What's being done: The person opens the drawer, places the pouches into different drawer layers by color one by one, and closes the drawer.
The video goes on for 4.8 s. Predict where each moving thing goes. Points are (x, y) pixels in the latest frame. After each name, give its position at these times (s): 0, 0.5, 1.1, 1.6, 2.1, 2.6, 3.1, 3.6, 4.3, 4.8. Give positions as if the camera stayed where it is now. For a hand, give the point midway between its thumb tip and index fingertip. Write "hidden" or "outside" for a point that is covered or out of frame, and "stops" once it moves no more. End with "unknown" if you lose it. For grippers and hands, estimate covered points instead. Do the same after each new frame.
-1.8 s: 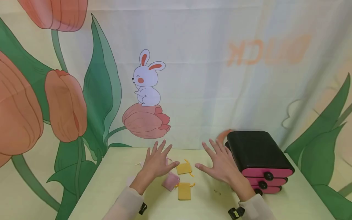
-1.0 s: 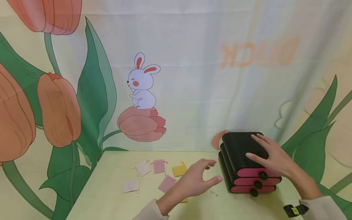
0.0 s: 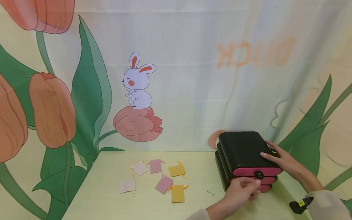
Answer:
pink top drawer with black knob: (257, 172) (256, 172) (252, 169) (250, 169) (252, 174) (255, 180) stops
left hand: (253, 176) (255, 172) (252, 170) (248, 167) (251, 173) (254, 185) (255, 190) (222, 195) (178, 177) (175, 181)

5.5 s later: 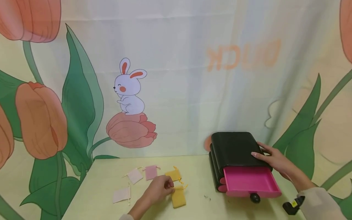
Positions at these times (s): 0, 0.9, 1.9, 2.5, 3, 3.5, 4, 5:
yellow drawstring pouch: (179, 197) (216, 173) (237, 179) (236, 182) stops
yellow drawstring pouch: (174, 175) (174, 175) (174, 175) (174, 175) (174, 175) (174, 175) (177, 175) (187, 177)
left hand: (174, 183) (205, 162) (227, 167) (207, 159) (178, 160) (178, 161) (176, 167) (183, 164)

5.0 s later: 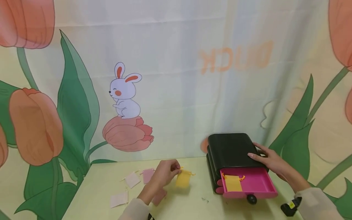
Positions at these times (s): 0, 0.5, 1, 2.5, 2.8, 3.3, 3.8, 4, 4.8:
yellow drawstring pouch: (184, 179) (209, 171) (238, 175) (248, 184) stops
left hand: (181, 166) (202, 158) (227, 161) (238, 179) (237, 195) (243, 204) (249, 199) (249, 198) (246, 182)

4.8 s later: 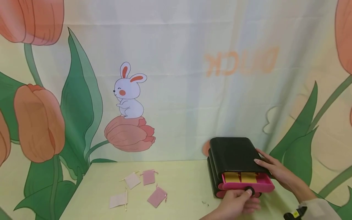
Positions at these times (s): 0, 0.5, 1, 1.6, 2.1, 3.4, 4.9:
pink middle drawer with black knob: (221, 186) (221, 186) (221, 186) (242, 186) (244, 192) (247, 198) (247, 198)
left hand: (248, 188) (244, 178) (237, 182) (240, 184) (244, 194) (230, 218) (160, 182)

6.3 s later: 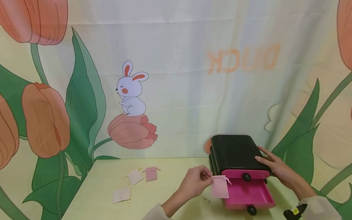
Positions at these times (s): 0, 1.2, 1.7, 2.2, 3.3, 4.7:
pink drawstring pouch: (220, 187) (238, 192) (238, 195) stops
pink drawstring pouch: (151, 174) (151, 174) (151, 174) hidden (153, 176) (235, 185)
left hand: (210, 173) (225, 178) (202, 173) (163, 163) (152, 167) (225, 173)

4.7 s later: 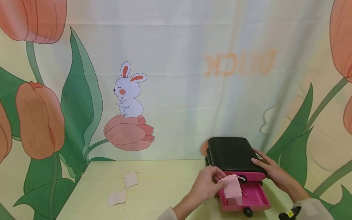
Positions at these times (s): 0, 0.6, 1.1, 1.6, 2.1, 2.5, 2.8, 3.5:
pink middle drawer with black knob: (245, 197) (245, 197) (245, 197) (245, 197) (244, 196) (243, 193) (240, 189) (239, 185)
pink drawstring pouch: (232, 186) (235, 194) (236, 196) (233, 192) (233, 192) (233, 192) (233, 192) hidden
left hand: (221, 175) (226, 181) (231, 187) (244, 213) (247, 211) (244, 203) (242, 194) (234, 193)

